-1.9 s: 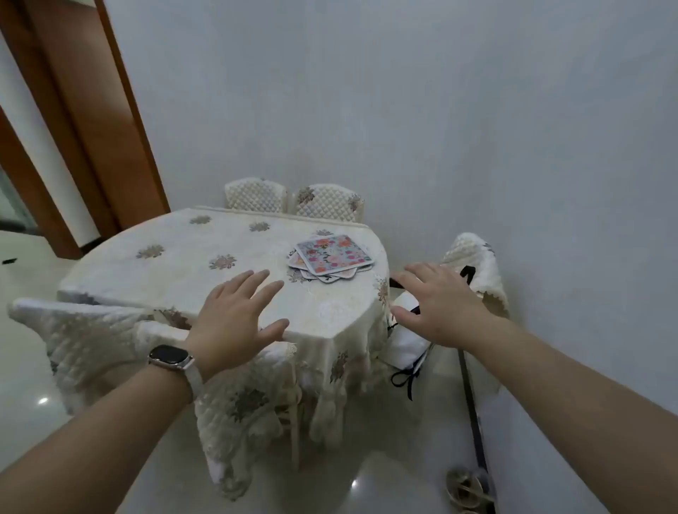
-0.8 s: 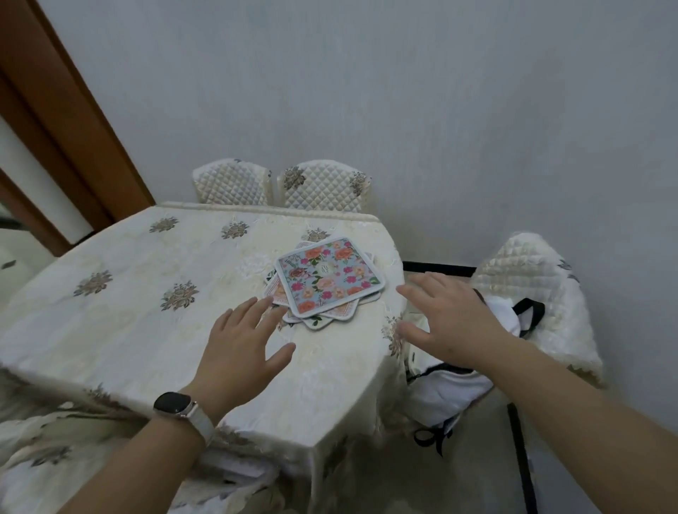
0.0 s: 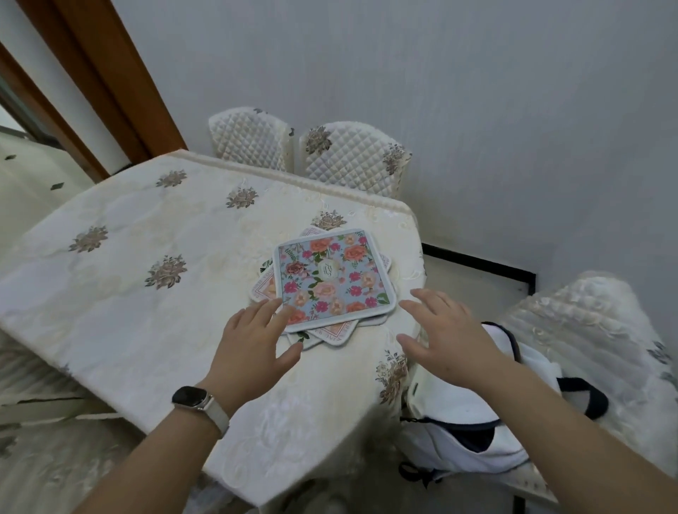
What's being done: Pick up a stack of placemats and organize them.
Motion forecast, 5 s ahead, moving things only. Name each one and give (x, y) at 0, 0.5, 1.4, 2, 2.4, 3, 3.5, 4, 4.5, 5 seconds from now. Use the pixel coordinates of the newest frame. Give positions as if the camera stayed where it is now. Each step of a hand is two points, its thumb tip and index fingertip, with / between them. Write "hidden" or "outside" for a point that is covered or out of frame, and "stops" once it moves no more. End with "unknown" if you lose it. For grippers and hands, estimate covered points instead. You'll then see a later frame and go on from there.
blue placemat with pink roses: (333, 278) (333, 278) (332, 275) (326, 276) (281, 290) (190, 352) (191, 359) (198, 363) (209, 369) (205, 362)
left hand: (298, 342)/(290, 311) (282, 315)/(276, 295) (299, 304)/(286, 293) (290, 307)/(275, 282) (241, 332)/(220, 309) (149, 417)/(129, 395) (155, 408)/(141, 402) (158, 332)/(154, 321) (159, 354)/(149, 345) (155, 391)/(131, 398)
right hand: (403, 333)/(401, 300) (363, 304)/(368, 282) (374, 277)/(378, 267) (372, 276)/(366, 270) (327, 284)/(321, 280) (230, 326)/(226, 326) (242, 338)/(243, 331) (224, 379)/(229, 370) (232, 366)/(236, 362) (235, 323)/(231, 316)

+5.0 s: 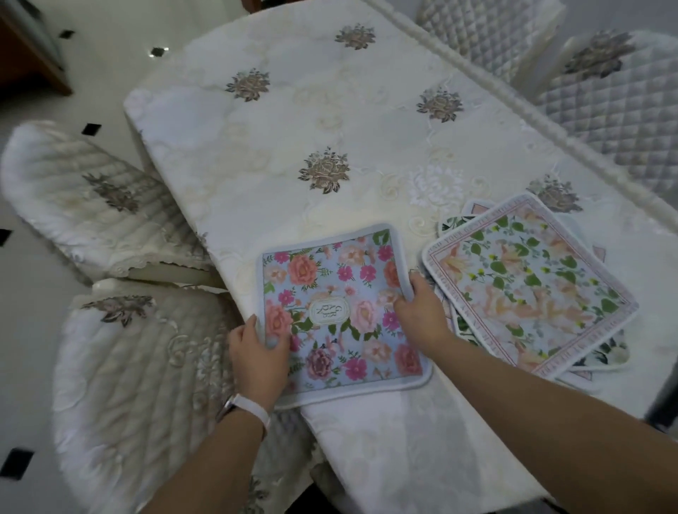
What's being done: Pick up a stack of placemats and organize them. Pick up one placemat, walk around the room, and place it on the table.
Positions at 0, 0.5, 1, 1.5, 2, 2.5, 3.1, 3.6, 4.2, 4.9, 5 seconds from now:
blue placemat with pink roses: (339, 313) (328, 316) (328, 314) (325, 313) (326, 316) (308, 313) stops
pink-bordered placemat with peach lilies: (529, 288) (529, 288) (529, 288) (529, 288) (529, 288) (529, 288) (529, 288) (463, 288) (472, 294) (403, 315) (370, 325)
left hand: (287, 329)/(257, 318) (278, 359)/(271, 349) (339, 411)/(281, 366) (331, 406)/(281, 366) (331, 410)/(288, 374) (394, 360)/(386, 323) (487, 337)/(484, 318) (490, 324)/(463, 303) (495, 331)/(495, 320) (377, 414)/(380, 399) (310, 465)/(308, 452)
right hand: (400, 296)/(397, 282) (379, 277)/(381, 254) (415, 351)/(408, 309) (411, 353)/(406, 310) (413, 353)/(409, 313) (494, 357)/(497, 333) (597, 318)/(594, 305) (585, 288)/(588, 260) (604, 287)/(598, 267) (535, 356)/(532, 333) (504, 381)/(500, 355)

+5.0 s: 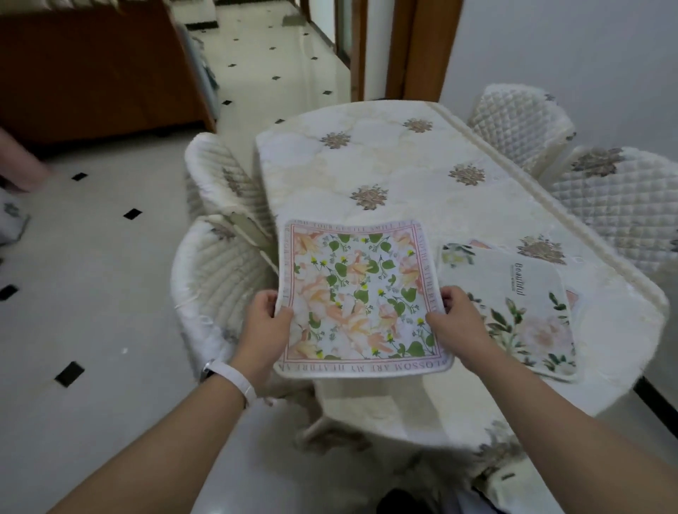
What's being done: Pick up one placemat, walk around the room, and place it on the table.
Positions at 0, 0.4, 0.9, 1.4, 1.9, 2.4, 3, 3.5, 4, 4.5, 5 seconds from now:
pink-bordered placemat with peach lilies: (362, 297) (117, 352) (0, 367) (35, 263) (35, 216) outside (79, 120) (158, 88) (230, 109) (267, 129) (287, 157)
left hand: (289, 305)/(290, 298) (4, 411)/outside outside outside outside outside (38, 134)/(40, 130) (122, 92)/(125, 88) (215, 99)/(219, 96) (268, 118)/(269, 115) (284, 143)/(286, 143)
right hand: (428, 313)/(430, 297) (214, 344)/(214, 324) (101, 338)/(98, 321) (107, 251)/(107, 237) (96, 212)/(98, 199) (36, 165)/(42, 154) (109, 129)/(112, 118) (183, 103)/(187, 95) (240, 133)/(246, 128) (258, 157)/(265, 157) (278, 184)/(283, 185)

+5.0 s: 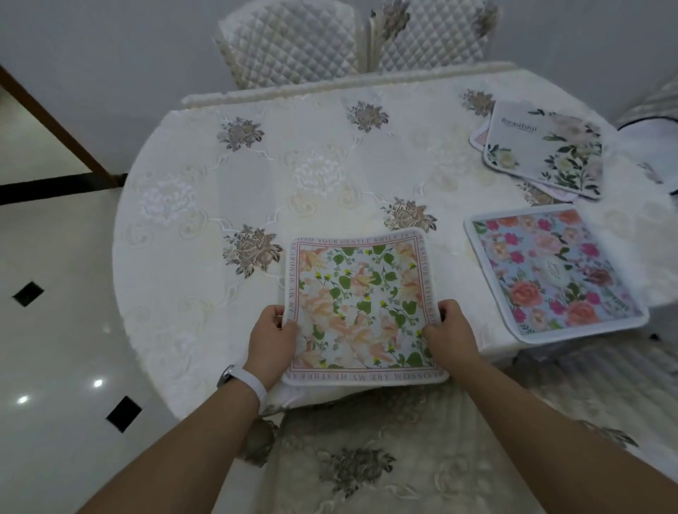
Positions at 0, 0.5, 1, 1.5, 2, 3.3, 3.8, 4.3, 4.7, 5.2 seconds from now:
pink-bordered placemat with peach lilies: (362, 307) (361, 311) (367, 314) (365, 315) (347, 304) (347, 298) (346, 299) (349, 304) (349, 311) (347, 314)
left hand: (292, 320)/(293, 315) (300, 287)/(297, 277) (347, 256)/(344, 242) (311, 283)/(302, 263) (287, 332)/(266, 307) (302, 384)/(275, 329) (307, 388)/(274, 327) (309, 392)/(274, 330) (310, 399)/(282, 336) (306, 402)/(282, 354)
right hand: (430, 325)/(433, 315) (431, 336)/(452, 322) (409, 370)/(450, 355) (436, 321)/(466, 299) (408, 264)/(406, 246) (414, 365)/(423, 305) (417, 364)/(422, 302) (416, 365)/(419, 304) (420, 369)/(419, 308) (418, 369)/(417, 314)

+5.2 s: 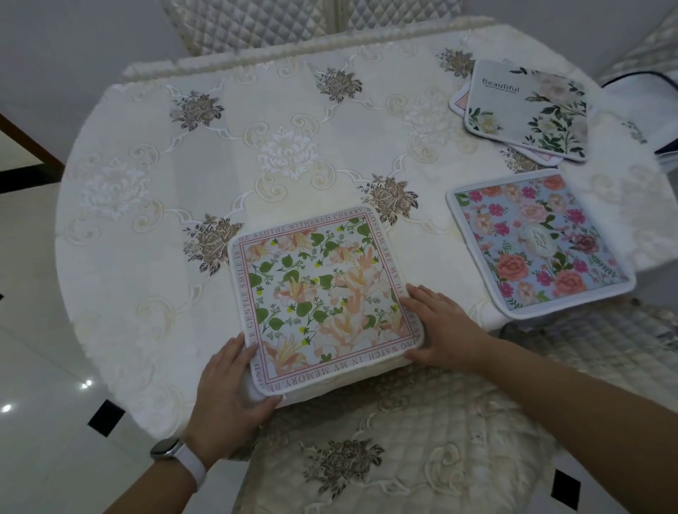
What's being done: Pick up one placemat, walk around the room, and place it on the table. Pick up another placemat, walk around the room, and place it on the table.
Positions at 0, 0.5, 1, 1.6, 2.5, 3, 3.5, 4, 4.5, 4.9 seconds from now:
pink-bordered placemat with peach lilies: (323, 299) (320, 278) stops
left hand: (281, 399)/(254, 348) (268, 358)/(269, 325) (415, 416)/(405, 356) outside outside outside outside outside outside outside
right hand: (403, 353)/(400, 294) (435, 322)/(436, 294) (637, 433)/(639, 387) outside outside outside outside outside outside outside

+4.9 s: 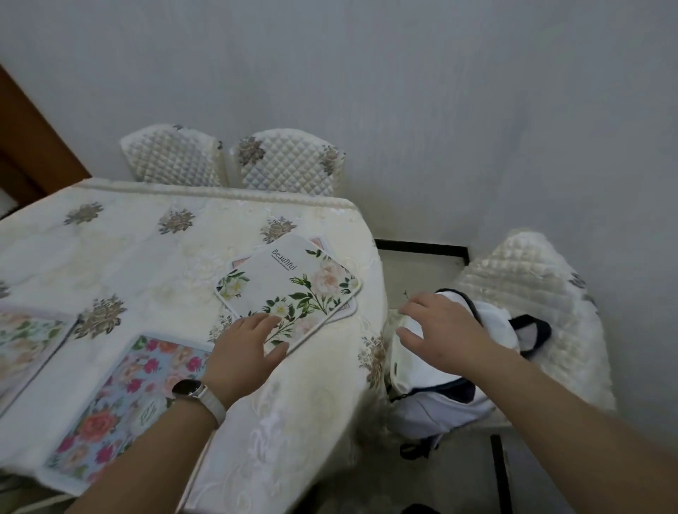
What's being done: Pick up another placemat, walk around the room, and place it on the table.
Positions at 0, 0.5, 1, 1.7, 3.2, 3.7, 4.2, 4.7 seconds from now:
white floral placemat printed "Beautiful": (287, 288) (287, 288) (291, 293) (297, 287) (307, 309) (206, 379) outside hidden
left hand: (286, 342)/(278, 320) (267, 328)/(258, 314) (260, 323)/(246, 319) (263, 316)/(247, 315) (252, 300)/(250, 296) (115, 439)/(106, 432) outside unknown
right hand: (398, 325)/(398, 308) (340, 292)/(338, 282) (340, 276)/(343, 265) (331, 296)/(330, 293) (349, 278)/(346, 276) (246, 317)/(236, 305) outside unknown

